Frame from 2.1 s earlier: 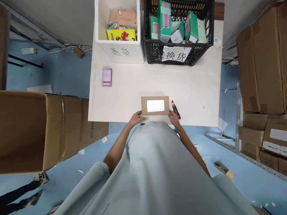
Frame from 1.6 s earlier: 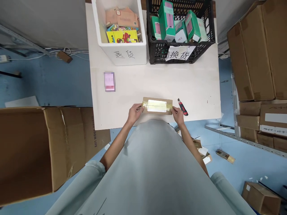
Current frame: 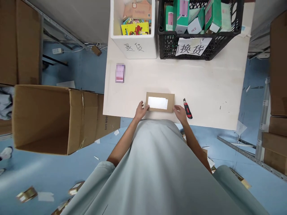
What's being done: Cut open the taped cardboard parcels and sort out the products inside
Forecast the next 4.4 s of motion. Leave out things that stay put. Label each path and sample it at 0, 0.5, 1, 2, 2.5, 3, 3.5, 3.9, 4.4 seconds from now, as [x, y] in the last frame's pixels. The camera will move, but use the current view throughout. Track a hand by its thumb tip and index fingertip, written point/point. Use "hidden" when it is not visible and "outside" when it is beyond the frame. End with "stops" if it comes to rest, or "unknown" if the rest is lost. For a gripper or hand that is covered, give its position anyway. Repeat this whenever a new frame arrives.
small taped cardboard parcel: [160, 102] [171, 102] [164, 102] [157, 104] [159, 102] [155, 102] [153, 101] [151, 101] [150, 101]
red and black utility knife: [187, 109] [187, 109] [187, 109] [187, 109] [187, 109] [183, 102] [183, 103] [153, 101] [150, 101]
left hand: [149, 105]/[144, 100] [165, 114]/[164, 105] [157, 114]/[155, 103] [145, 107]/[142, 103] [146, 106]/[144, 103] [141, 105]/[140, 103] [141, 104]/[142, 99] stops

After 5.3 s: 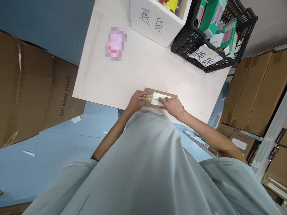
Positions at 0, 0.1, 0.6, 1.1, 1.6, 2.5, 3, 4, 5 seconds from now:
small taped cardboard parcel: [161, 99] [161, 99] [160, 99] [160, 98] [151, 95] [168, 102] [169, 101] [169, 101] [167, 103]
red and black utility knife: [170, 102] [177, 104] [188, 107] [180, 108] [177, 106] [183, 101] [178, 108] [161, 109] [163, 119]
left hand: [146, 100]/[149, 94] [147, 100]/[149, 94] [147, 99]/[148, 93] [147, 98]/[147, 92] [134, 91]/[134, 86] [157, 102]/[157, 98] [161, 96]/[158, 93] [160, 96]/[159, 94] [157, 96]/[158, 94]
right hand: [167, 103]/[162, 99] [174, 104]/[169, 101] [183, 107]/[178, 104] [177, 105]/[173, 104] [176, 104]/[171, 102] [182, 100]/[177, 98] [175, 107]/[174, 100] [159, 109]/[158, 103] [164, 120]/[160, 115]

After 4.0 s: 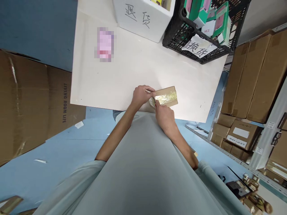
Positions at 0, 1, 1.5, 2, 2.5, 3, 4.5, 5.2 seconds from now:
small taped cardboard parcel: [165, 97] [164, 100] [167, 103] [166, 103] [166, 100] [166, 99] [157, 103] [146, 96]
red and black utility knife: [158, 106] [160, 116] [175, 107] [179, 105] [180, 107] [179, 102] [178, 107] [165, 104]
left hand: [155, 94]/[155, 92] [153, 94]/[153, 92] [158, 107]/[156, 95] [159, 106]/[158, 93] [176, 104]/[177, 98] [174, 104]/[177, 98] [159, 107]/[161, 99] [131, 98]/[129, 91]
right hand: [156, 107]/[155, 101] [161, 117]/[158, 112] [175, 109]/[174, 101] [178, 107]/[177, 101] [181, 109]/[177, 105] [180, 105]/[178, 103] [177, 104]/[175, 104] [163, 99]/[162, 102]

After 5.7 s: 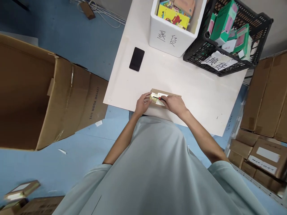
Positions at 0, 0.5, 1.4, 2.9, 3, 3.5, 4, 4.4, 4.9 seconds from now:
small taped cardboard parcel: [165, 99] [164, 99] [168, 101] [152, 96] [151, 96] [148, 95] [174, 104] [188, 106] [187, 106]
red and black utility knife: [162, 99] [160, 98] [193, 109] [167, 104] [166, 104] [163, 101] [188, 103] [203, 105] [183, 116]
left hand: [152, 99]/[151, 93] [153, 99]/[152, 93] [156, 100]/[153, 93] [139, 64]/[141, 56] [139, 64]/[141, 56] [134, 86]/[137, 85] unknown
right hand: [162, 100]/[163, 99] [159, 99]/[159, 97] [191, 108]/[188, 108] [167, 104]/[165, 101] [166, 104]/[164, 101] [161, 101]/[159, 98] [187, 103]/[183, 103] [203, 107]/[199, 104] [183, 118]/[181, 114]

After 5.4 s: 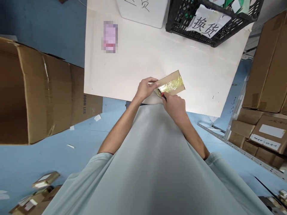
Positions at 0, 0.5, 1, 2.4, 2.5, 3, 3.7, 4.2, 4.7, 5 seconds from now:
red and black utility knife: [164, 96] [166, 98] [175, 105] [198, 94] [199, 94] [196, 86] [195, 85] [195, 86] [205, 88] [198, 93]
left hand: [159, 84]/[158, 82] [159, 86]/[158, 84] [159, 84]/[158, 82] [173, 86]/[174, 79] [179, 89]/[182, 83] [179, 90]/[182, 83] [177, 90]/[182, 85] [176, 90]/[181, 85] [176, 89]/[180, 84] [175, 88]/[178, 83]
right hand: [164, 97]/[164, 97] [167, 101]/[165, 101] [170, 105]/[170, 104] [189, 95]/[190, 88] [189, 95]/[190, 88] [186, 89]/[187, 81] [187, 92]/[187, 87] [187, 93]/[186, 89] [193, 92]/[194, 89] [190, 96]/[193, 93]

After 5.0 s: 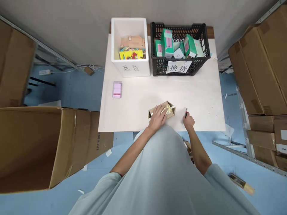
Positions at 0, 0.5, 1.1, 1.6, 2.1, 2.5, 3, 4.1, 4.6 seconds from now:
small taped cardboard parcel: [161, 112] [161, 114] [169, 108] [157, 108] [156, 113] [156, 115] [156, 110] stops
white paper slip: hidden hidden hidden hidden [154, 113] [154, 113] [154, 113] [169, 114] [172, 116]
left hand: [166, 114]/[168, 109] [141, 115]/[141, 115] [153, 109]/[156, 112] [142, 108]/[143, 108] [145, 116]/[143, 118] [145, 122]/[144, 119] [145, 118]/[145, 109] [146, 117]/[144, 106] [152, 114]/[151, 106]
right hand: [185, 116]/[188, 113] [168, 110]/[172, 104] [183, 105]/[184, 105] [171, 110]/[170, 111] [167, 111]/[168, 107] [165, 110]/[163, 104] [166, 100]/[167, 99] [169, 116]/[170, 111] [173, 120]/[172, 119]

